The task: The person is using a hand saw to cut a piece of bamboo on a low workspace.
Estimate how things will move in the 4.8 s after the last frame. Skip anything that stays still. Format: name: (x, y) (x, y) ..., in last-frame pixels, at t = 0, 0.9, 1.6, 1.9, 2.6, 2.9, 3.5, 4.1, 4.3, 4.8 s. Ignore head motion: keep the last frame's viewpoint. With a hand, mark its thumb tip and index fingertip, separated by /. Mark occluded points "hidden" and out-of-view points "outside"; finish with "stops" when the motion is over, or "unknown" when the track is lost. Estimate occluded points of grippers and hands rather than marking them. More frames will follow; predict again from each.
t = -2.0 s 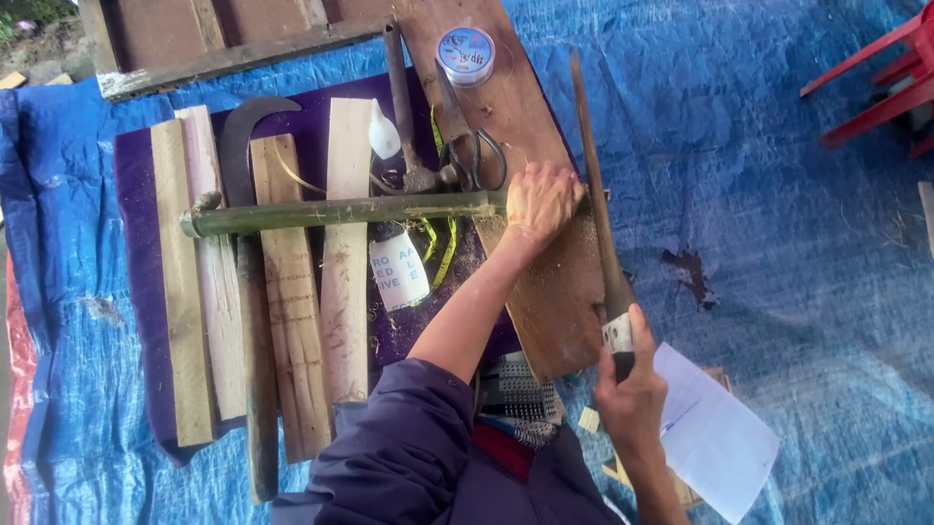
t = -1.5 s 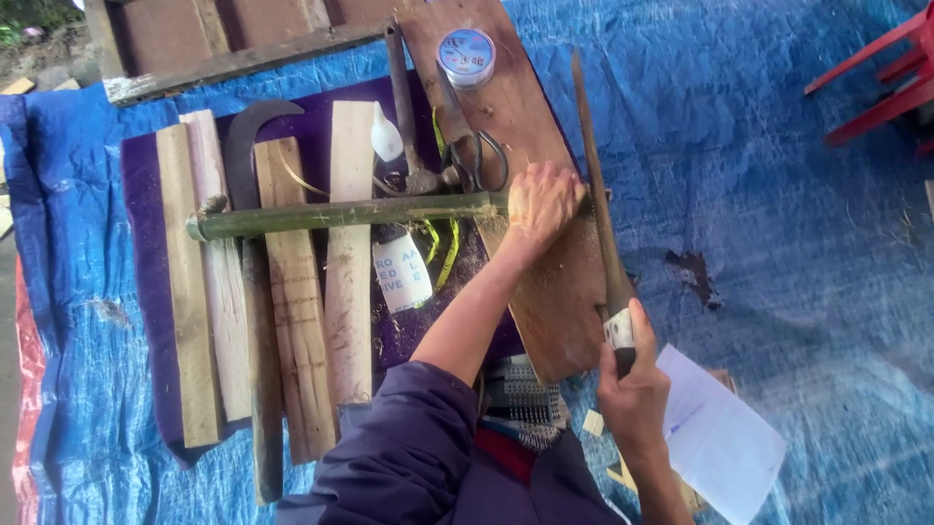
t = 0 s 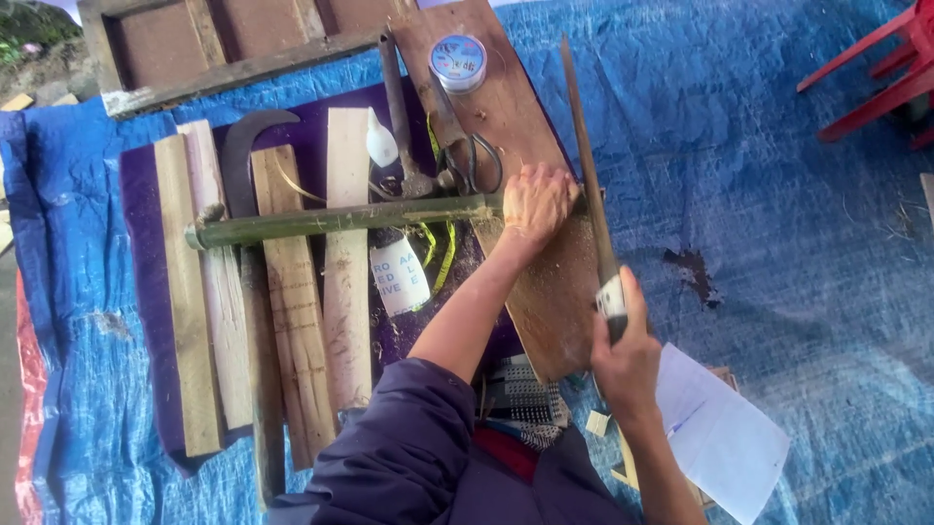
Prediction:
hand saw with black and white handle: (597, 209) (600, 228) (600, 228) (600, 226) (597, 211) (603, 230) (598, 206) (601, 231) (599, 211) (601, 224)
right hand: (597, 315)/(631, 269) (599, 348)/(633, 306) (599, 349)/(632, 307) (604, 348)/(641, 300) (595, 315)/(629, 263) (605, 344)/(637, 292) (596, 313)/(629, 262) (604, 343)/(638, 295) (601, 308)/(633, 259) (603, 336)/(637, 286)

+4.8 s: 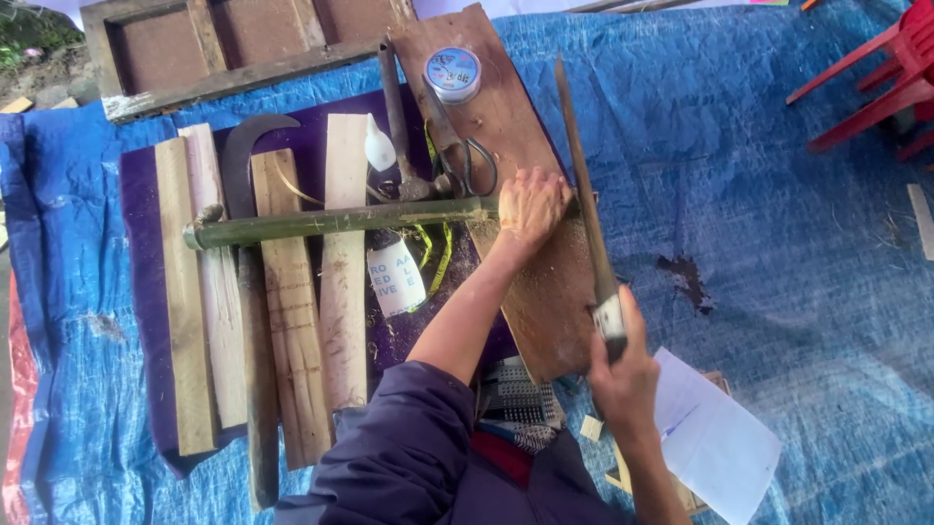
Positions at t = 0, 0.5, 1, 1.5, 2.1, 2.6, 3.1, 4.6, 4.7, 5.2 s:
yellow measuring tape: (444, 260) (444, 260) (444, 260) (444, 260) (434, 264) (429, 276) (436, 283) (364, 286) stops
left hand: (564, 181)/(549, 193) (564, 181)/(549, 188) (488, 152)/(492, 149) (391, 218)/(390, 227) (421, 251)/(411, 257) (408, 251)/(397, 234) (401, 256)/(399, 233) (314, 238)/(310, 237) (311, 237)/(310, 232) (300, 234)/(277, 213)
right hand: (595, 335)/(627, 287) (597, 347)/(630, 303) (595, 354)/(628, 305) stops

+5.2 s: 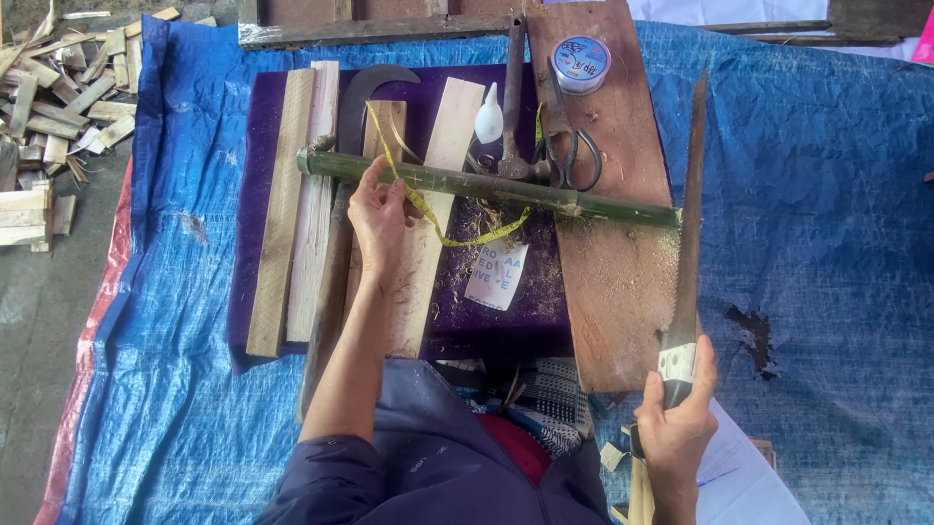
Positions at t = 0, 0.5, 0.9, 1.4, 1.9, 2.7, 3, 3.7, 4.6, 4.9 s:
yellow measuring tape: (444, 242) (496, 236) (450, 246) stops
left hand: (403, 178)/(386, 154) (482, 176)/(470, 139) (673, 187)/(660, 189) (669, 190)/(655, 194) (664, 187)/(652, 195) (659, 182)/(650, 196) (663, 178)/(651, 195) (660, 179)/(648, 195) (665, 192)/(649, 206) (666, 185)/(651, 198)
right hand: (656, 378)/(707, 341) (657, 376)/(709, 338) (658, 373)/(708, 337) (660, 366)/(707, 334) (661, 377)/(709, 342) (666, 372)/(715, 335) (665, 371)/(716, 337) (670, 373)/(722, 343) (666, 357)/(715, 319) (661, 365)/(713, 332)

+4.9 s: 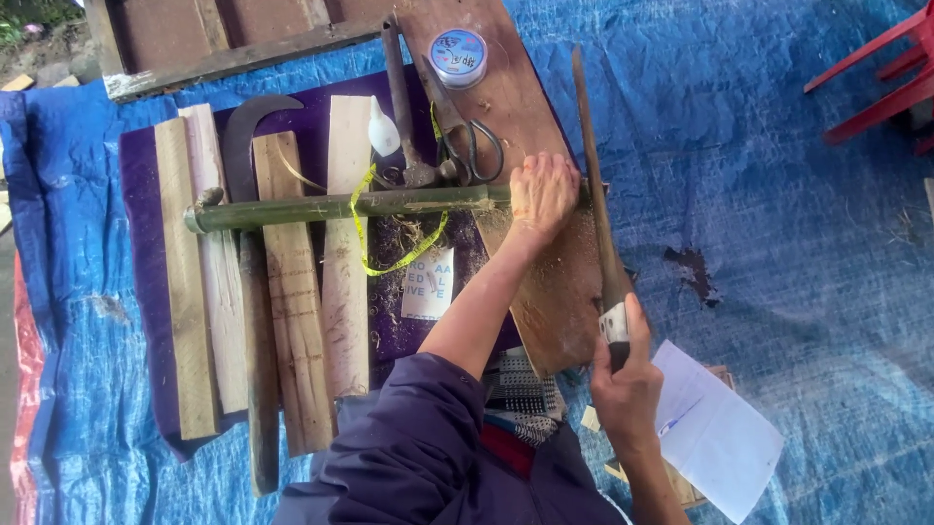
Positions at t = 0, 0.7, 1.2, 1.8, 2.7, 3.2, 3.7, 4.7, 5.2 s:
hand saw with black and white handle: (601, 222) (601, 222) (598, 202) (603, 221) (600, 227) (599, 229) (597, 233) (596, 210) (598, 214)
left hand: (569, 163)/(559, 177) (568, 159)/(558, 177) (568, 156)/(558, 175) (567, 153)/(559, 173) (576, 160)/(558, 178) (569, 199)/(548, 188) (556, 201)/(545, 184) (570, 163)/(562, 177) (569, 162)/(559, 176)
right hand: (598, 340)/(635, 298) (599, 340)/(634, 295) (597, 307)/(629, 260) (603, 338)/(638, 293) (597, 343)/(632, 297) (598, 350)/(634, 300) (595, 356)/(631, 306) (597, 325)/(631, 280) (602, 333)/(635, 286)

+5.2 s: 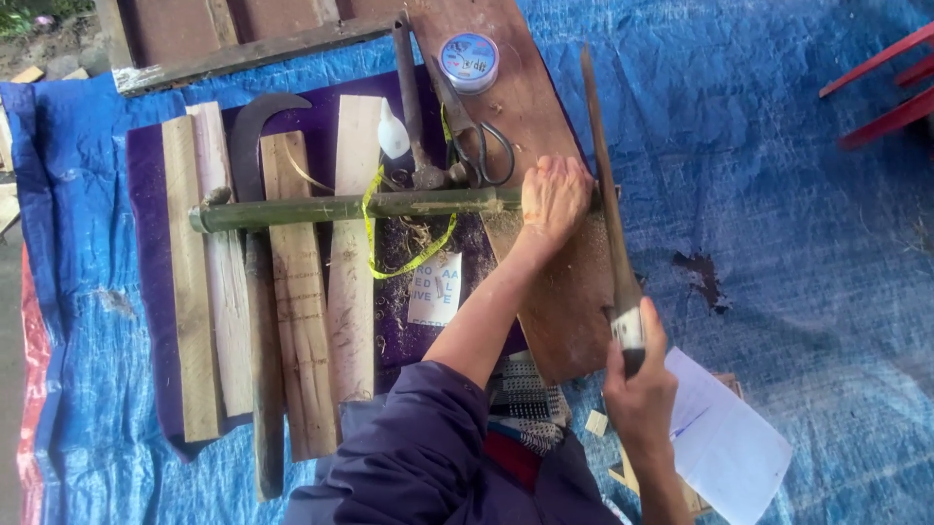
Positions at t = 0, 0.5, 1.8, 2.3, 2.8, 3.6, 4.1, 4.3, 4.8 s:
hand saw with black and white handle: (613, 225) (608, 204) (613, 227) (610, 218) (611, 207) (610, 214) (611, 223) (608, 205) (610, 223)
right hand: (614, 347)/(650, 299) (606, 316)/(645, 266) (612, 344)/(648, 297) (611, 332)/(650, 283) (610, 318)/(645, 271) (610, 330)/(648, 283) (611, 340)/(650, 290) (602, 318)/(639, 269) (610, 347)/(649, 300)

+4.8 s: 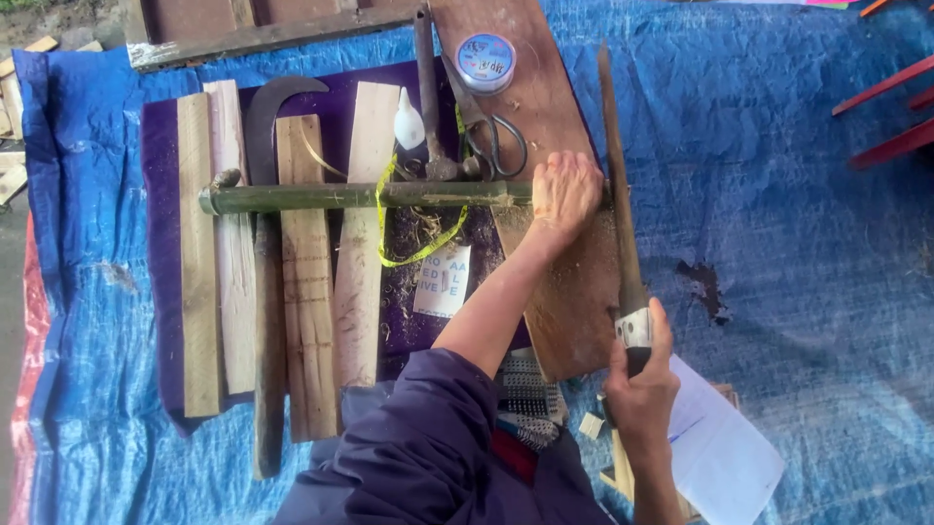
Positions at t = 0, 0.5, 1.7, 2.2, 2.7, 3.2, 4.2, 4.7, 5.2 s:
left hand: (589, 166)/(580, 177) (595, 174)/(583, 181) (591, 173)/(584, 182) (590, 196)/(583, 196) (585, 207)/(582, 187) (588, 206)/(576, 189) (598, 166)/(578, 174) (594, 167)/(581, 183) (588, 164)/(577, 180)
right hand: (617, 346)/(658, 301) (612, 323)/(653, 279) (612, 343)/(652, 298) (611, 344)/(653, 302) (610, 344)/(653, 301) (611, 337)/(653, 296) (607, 337)/(652, 293) (610, 326)/(652, 281) (615, 347)/(661, 308)

